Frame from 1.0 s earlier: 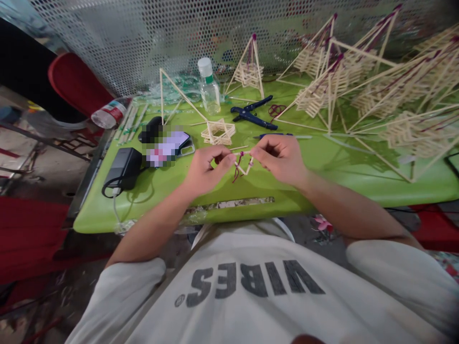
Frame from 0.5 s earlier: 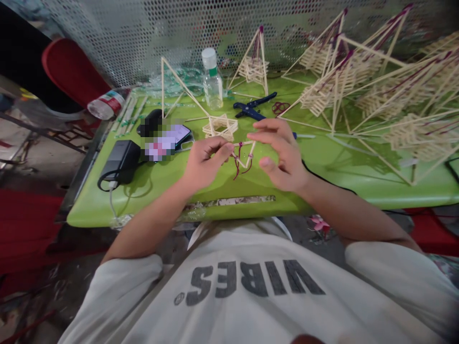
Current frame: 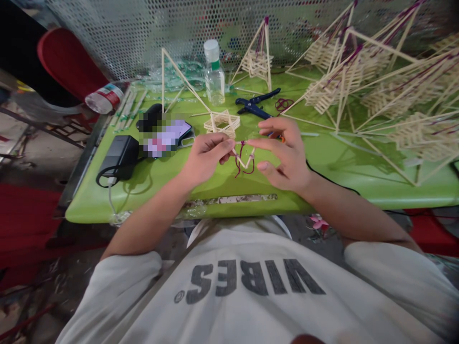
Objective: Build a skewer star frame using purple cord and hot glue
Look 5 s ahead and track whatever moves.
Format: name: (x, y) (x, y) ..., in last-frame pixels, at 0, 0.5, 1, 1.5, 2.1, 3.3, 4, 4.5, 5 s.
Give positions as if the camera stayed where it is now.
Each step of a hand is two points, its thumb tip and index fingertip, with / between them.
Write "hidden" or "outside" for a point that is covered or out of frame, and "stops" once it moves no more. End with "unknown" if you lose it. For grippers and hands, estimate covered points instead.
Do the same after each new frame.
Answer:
small skewer triangle with purple cords: (244, 153) (243, 152) (243, 154) (246, 161) (247, 168) (238, 158) (243, 172) (244, 169) (236, 158)
left hand: (238, 140)/(234, 157) (237, 141)/(232, 156) (239, 142)/(233, 157) (241, 150)/(235, 163) (243, 156)/(236, 169) (230, 143)/(226, 155) (240, 159)/(233, 170) (238, 157)/(232, 167) (229, 144)/(224, 157)
right hand: (260, 169)/(246, 143) (262, 168)/(247, 142) (258, 168)/(243, 145) (258, 151)/(261, 147) (266, 149)/(274, 160) (279, 121)/(295, 107) (248, 166)/(246, 166) (266, 141)/(271, 144) (345, 88)/(360, 113)

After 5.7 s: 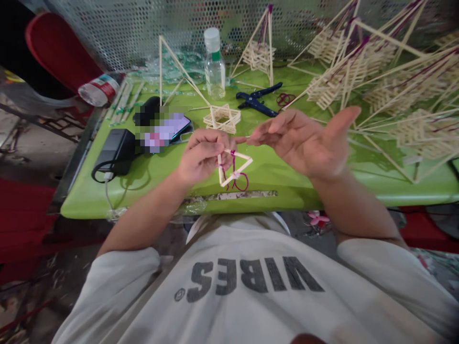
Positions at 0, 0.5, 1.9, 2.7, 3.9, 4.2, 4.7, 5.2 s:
small skewer triangle with purple cords: (232, 165) (215, 160) (222, 159) (239, 146) (238, 141) stops
left hand: (230, 142)/(216, 162) (216, 132)/(201, 151) (224, 130)/(211, 158) (230, 129)/(224, 148) (225, 126)/(223, 141) (225, 126)/(219, 145) (225, 127)/(221, 142) (227, 127)/(221, 142)
right hand: (374, 96)/(274, 133) (343, 89)/(266, 129) (244, 162)/(249, 166) (261, 138)/(257, 137) (260, 133)/(268, 115) (261, 135)/(265, 115) (263, 127)/(269, 124) (263, 142)/(277, 117)

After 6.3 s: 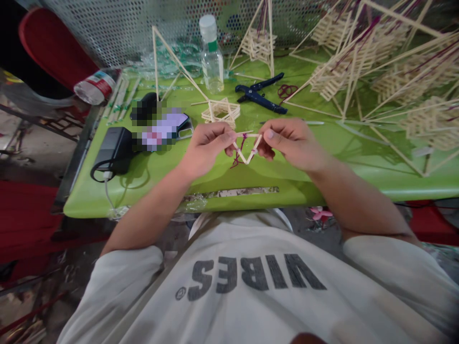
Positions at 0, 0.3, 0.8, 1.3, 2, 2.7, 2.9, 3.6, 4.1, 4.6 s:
small skewer triangle with purple cords: (247, 145) (250, 145) (248, 145) (248, 135) (250, 124) (256, 119) (257, 118) (252, 124) (248, 129) (259, 136)
left hand: (238, 132)/(233, 148) (243, 132)/(237, 150) (254, 150)/(246, 143) (231, 127)/(227, 126) (241, 144)/(238, 148) (216, 113)/(212, 128) (184, 102)/(185, 119) (243, 151)/(243, 120) (254, 154)/(251, 140) (219, 123)/(219, 122)
right hand: (262, 131)/(259, 148) (259, 132)/(265, 146) (255, 133)/(262, 147) (257, 125)/(259, 139) (261, 117)/(264, 131) (269, 110)/(268, 130) (271, 111)/(270, 128) (263, 115)/(264, 132) (258, 123)/(260, 135) (268, 122)/(270, 136)

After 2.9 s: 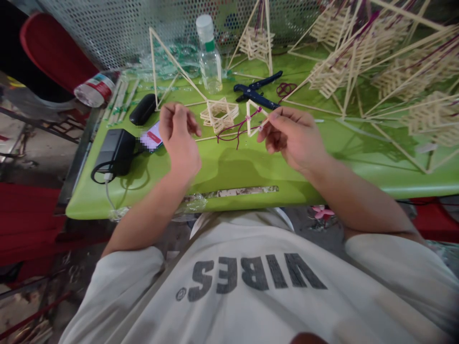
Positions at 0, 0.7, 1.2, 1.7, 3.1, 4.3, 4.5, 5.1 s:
small skewer triangle with purple cords: (255, 118) (250, 124) (246, 128) (257, 135) (224, 109) (197, 88) (196, 85) (247, 140)
left hand: (181, 103)/(183, 120) (241, 151)/(241, 120) (252, 153)/(250, 139) (218, 123)/(218, 122) (203, 100)/(201, 123) (173, 91)/(182, 112) (173, 90)/(181, 112) (237, 133)/(229, 146)
right hand: (269, 110)/(268, 127) (261, 114)/(262, 132) (256, 122)/(258, 135) (265, 121)/(268, 135) (264, 130)/(244, 168) (233, 176)/(246, 176) (235, 163)/(248, 168) (263, 127)/(256, 129)

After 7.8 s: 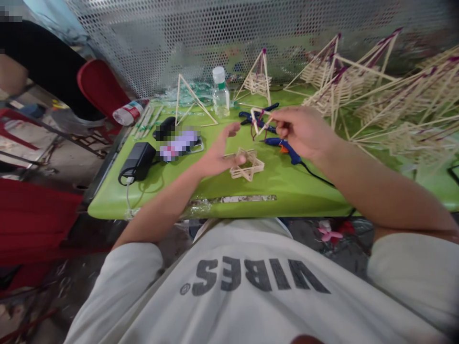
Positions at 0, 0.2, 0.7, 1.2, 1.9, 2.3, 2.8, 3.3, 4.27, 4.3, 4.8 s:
small skewer triangle with purple cords: (260, 121) (248, 132) (246, 146) (246, 153) (246, 155) (242, 146) (232, 140) (244, 151) (250, 162) stops
left hand: (247, 162)/(242, 126) (244, 152)/(243, 141) (234, 140)/(234, 141) (243, 152)/(236, 152) (245, 153)/(236, 154) (238, 145)/(231, 149) (219, 155)/(220, 146) (229, 158)/(233, 158) (240, 164)/(231, 173) (240, 163)/(231, 172) (238, 163)/(228, 169)
right hand: (267, 113)/(275, 120) (255, 122)/(266, 133) (249, 137)/(258, 144) (267, 111)/(240, 138) (272, 101)/(237, 135) (273, 156)/(217, 130) (258, 188)/(251, 181) (272, 123)/(246, 118) (251, 158)/(266, 166) (250, 159)/(265, 166) (250, 160)/(261, 165)

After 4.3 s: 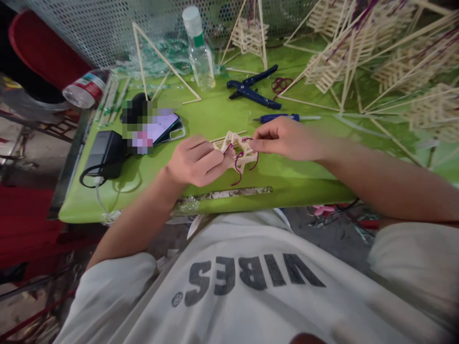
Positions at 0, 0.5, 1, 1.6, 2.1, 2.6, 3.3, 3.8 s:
left hand: (228, 153)/(218, 164) (226, 152)/(215, 160) (239, 152)/(224, 164) (236, 160)/(228, 163) (213, 157)/(227, 138) (206, 160)/(218, 141) (228, 168)/(228, 126) (226, 166)/(227, 126)
right hand: (240, 148)/(260, 155) (241, 147)/(255, 152) (233, 139)/(250, 145) (233, 141)/(249, 146) (243, 148)/(256, 146) (243, 151)/(256, 152) (251, 130)/(251, 132) (249, 177)/(250, 166)

